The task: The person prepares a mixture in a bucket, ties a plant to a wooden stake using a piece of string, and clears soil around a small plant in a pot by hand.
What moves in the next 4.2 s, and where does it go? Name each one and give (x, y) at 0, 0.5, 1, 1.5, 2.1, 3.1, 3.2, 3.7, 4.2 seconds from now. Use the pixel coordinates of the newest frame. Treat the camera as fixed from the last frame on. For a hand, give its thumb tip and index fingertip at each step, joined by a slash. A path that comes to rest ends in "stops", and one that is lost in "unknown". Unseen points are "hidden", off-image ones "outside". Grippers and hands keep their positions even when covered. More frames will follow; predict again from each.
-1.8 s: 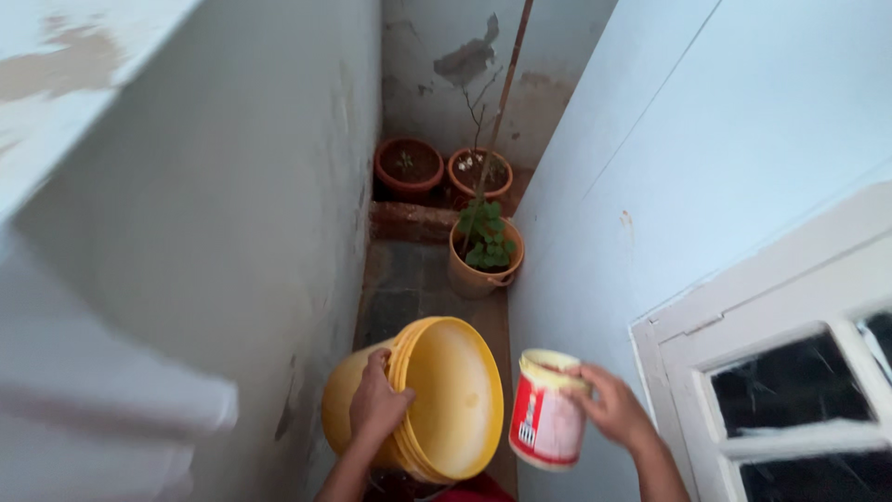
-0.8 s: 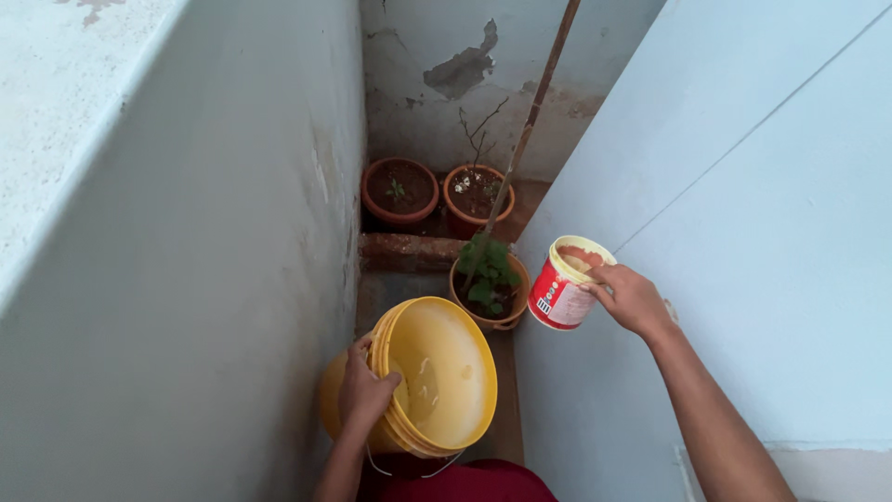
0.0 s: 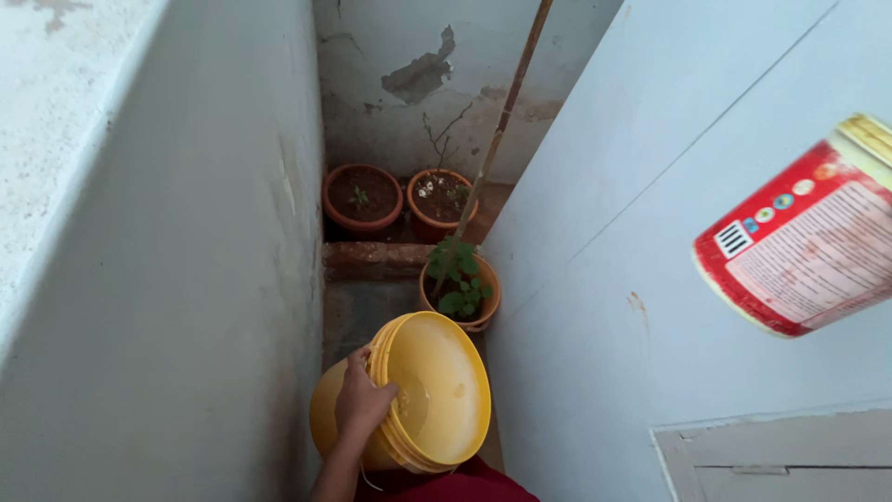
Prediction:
yellow plastic bucket: (407, 393) (408, 404) (408, 395) (413, 387) (393, 336) (404, 319) (402, 320) (403, 323) (412, 308)
small red and white tub: (800, 234) (741, 280) (689, 320) (643, 355) (560, 248) (556, 223) (556, 221) (563, 225) (538, 246)
left hand: (394, 387)/(366, 350) (397, 399)/(365, 361) (391, 397)/(353, 360) (389, 388)/(356, 357) (365, 355)/(324, 342) (377, 338)/(336, 327) (376, 340)/(334, 329) (376, 342)/(337, 330) (398, 318)/(358, 302)

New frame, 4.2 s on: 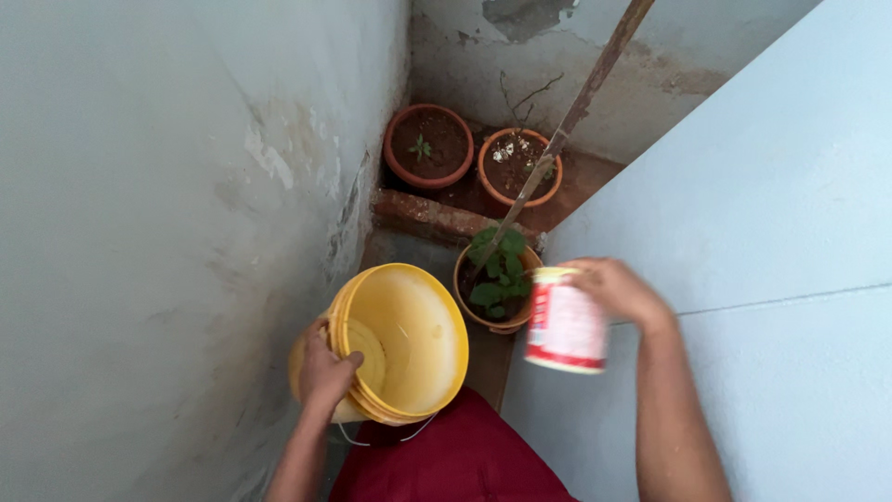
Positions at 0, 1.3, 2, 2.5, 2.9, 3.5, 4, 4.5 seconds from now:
yellow plastic bucket: (383, 344) (405, 296) (417, 103) (432, 92) (437, 90) (436, 105) (438, 110) (438, 114)
small red and white tub: (567, 321) (512, 289) (614, 98) (620, 81) (622, 69) (637, 68) (653, 53) outside
left hand: (360, 356)/(324, 319) (387, 285)/(358, 250) (377, 103)/(335, 85) (393, 83)/(349, 66) (400, 84)/(358, 65) (401, 97)/(358, 76) (401, 103)/(360, 84) (404, 107)/(362, 87)
right hand: (565, 280)/(558, 274) (535, 304)/(538, 293) (604, 83)/(603, 71) (602, 62)/(603, 55) (599, 47)/(603, 39) (611, 47)/(618, 37) (624, 31)/(633, 18) (643, 30)/outside

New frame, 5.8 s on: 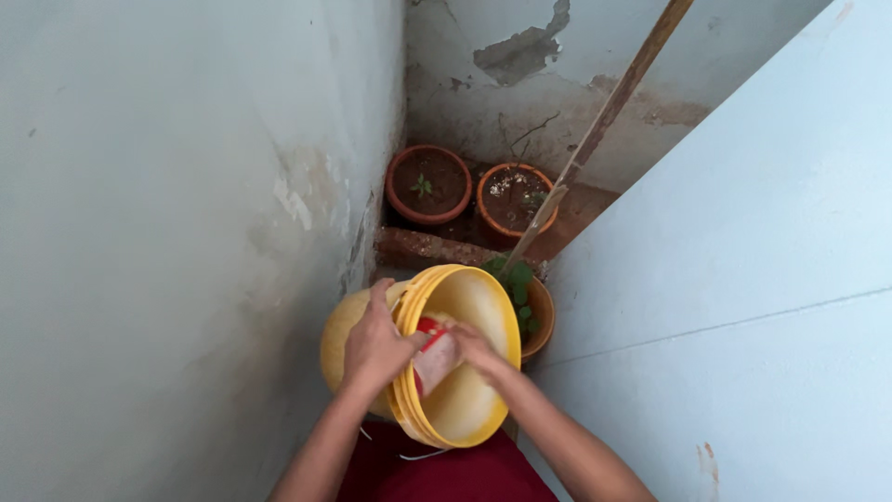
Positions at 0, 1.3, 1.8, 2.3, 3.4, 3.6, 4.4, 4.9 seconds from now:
yellow plastic bucket: (425, 354) (423, 271) (429, 238) (418, 249) (409, 248) (409, 250) (415, 258) (421, 321)
small red and white tub: (435, 354) (448, 169) (472, 130) (487, 135) (493, 130) (492, 128) (455, 191) (448, 316)
left hand: (421, 334)/(386, 276) (399, 272)/(373, 252) (399, 250)/(370, 234) (387, 258)/(359, 246) (381, 259)/(350, 249) (380, 260)/(350, 251) (386, 270)/(357, 253) (407, 329)/(375, 301)
right hand: (449, 326)/(437, 330) (451, 163)/(453, 156) (455, 112)/(458, 107) (468, 122)/(469, 115) (472, 117)/(477, 105) (471, 114)/(475, 102) (432, 170)/(444, 162) (453, 342)/(457, 336)

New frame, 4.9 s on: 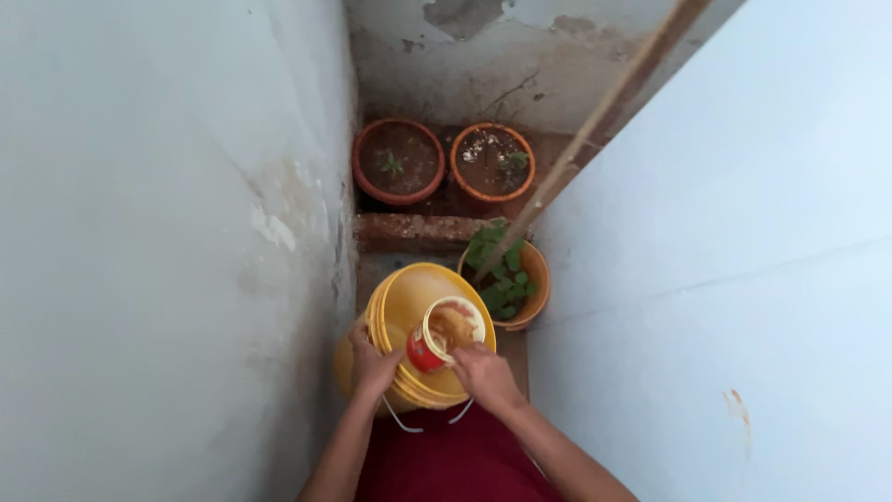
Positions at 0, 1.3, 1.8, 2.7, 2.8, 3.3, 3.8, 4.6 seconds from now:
yellow plastic bucket: (415, 339) (452, 387) (411, 316) (410, 298) (406, 316) (411, 375) (416, 375) (400, 373)
small red and white tub: (443, 336) (601, 408) (495, 398) (471, 383) (474, 384) (554, 395) (570, 338) (581, 303)
left hand: (401, 350)/(365, 322) (427, 406)/(410, 359) (419, 401)/(407, 389) (419, 401)/(410, 400) (408, 405)/(392, 394) (378, 403)/(346, 386) (389, 399)/(356, 396) (378, 402)/(339, 397)
right hand: (451, 364)/(455, 355) (608, 399)/(618, 390) (502, 411)/(496, 401) (491, 390)/(478, 382) (495, 394)/(486, 388) (565, 393)/(556, 381) (558, 334)/(541, 321) (573, 300)/(555, 283)

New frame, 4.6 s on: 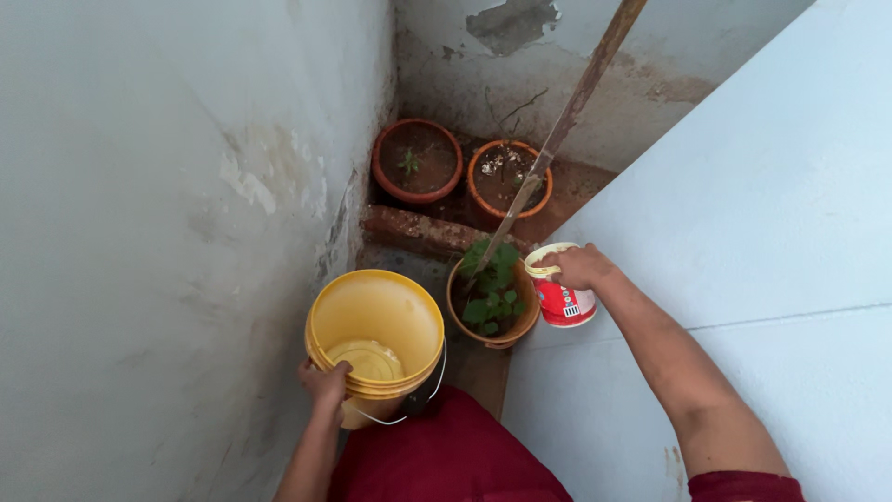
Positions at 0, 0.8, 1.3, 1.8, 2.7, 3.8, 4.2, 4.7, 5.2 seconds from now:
yellow plastic bucket: (374, 343) (349, 336) (348, 345) (339, 339) (359, 347) (359, 340) (351, 341) (357, 355) (379, 343)
small red and white tub: (562, 286) (553, 311) (531, 376) (532, 354) (561, 303) (550, 310) (547, 326) (491, 378) (486, 382)
left hand: (348, 367)/(310, 360) (326, 346)/(296, 332) (321, 354)/(292, 334) (314, 356)/(282, 336) (327, 362)/(297, 340) (329, 354)/(302, 331) (325, 352)/(298, 331) (350, 364)/(316, 345) (364, 358)/(340, 343)
right hand: (554, 281)/(538, 265) (558, 309)/(550, 289) (515, 356)/(529, 347) (542, 360)/(543, 347) (554, 301)/(558, 284) (553, 310)/(562, 302) (556, 332)/(569, 322) (500, 393)/(516, 389) (491, 400)/(503, 399)

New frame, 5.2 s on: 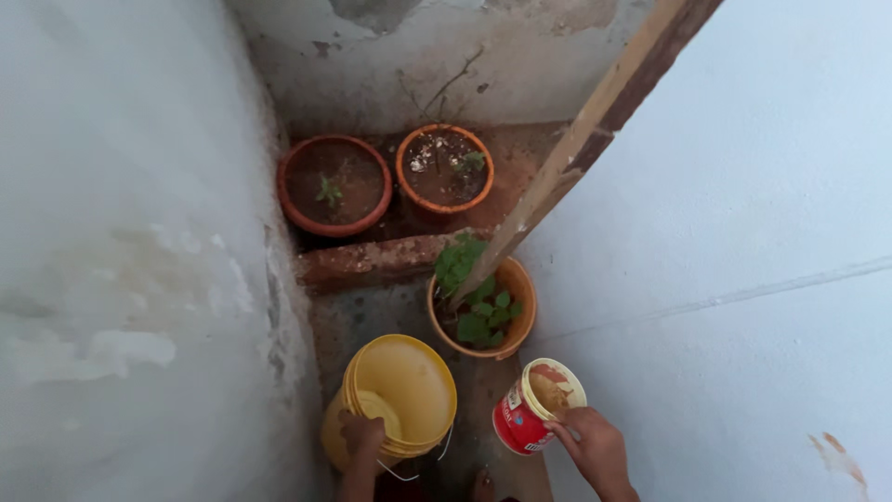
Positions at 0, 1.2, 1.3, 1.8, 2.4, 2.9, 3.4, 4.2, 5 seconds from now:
yellow plastic bucket: (392, 403) (381, 359) stops
small red and white tub: (537, 409) (538, 373) (528, 389) (492, 368) (478, 396) stops
left hand: (380, 422)/(346, 415) (445, 293)/(432, 273) (450, 296)/(440, 277) (445, 295)/(449, 282) (418, 296)/(422, 288) (427, 307)/(433, 297) (441, 281)/(442, 266) (450, 241)/(460, 237) (450, 233)/(456, 233)
right hand: (550, 427)/(562, 418) (556, 377)/(564, 368) (538, 387)/(544, 377) (492, 384)/(493, 379) (475, 309)/(477, 302) (442, 294)/(444, 282) (476, 257)/(476, 248) (461, 224)/(455, 218) (455, 228)/(450, 213)

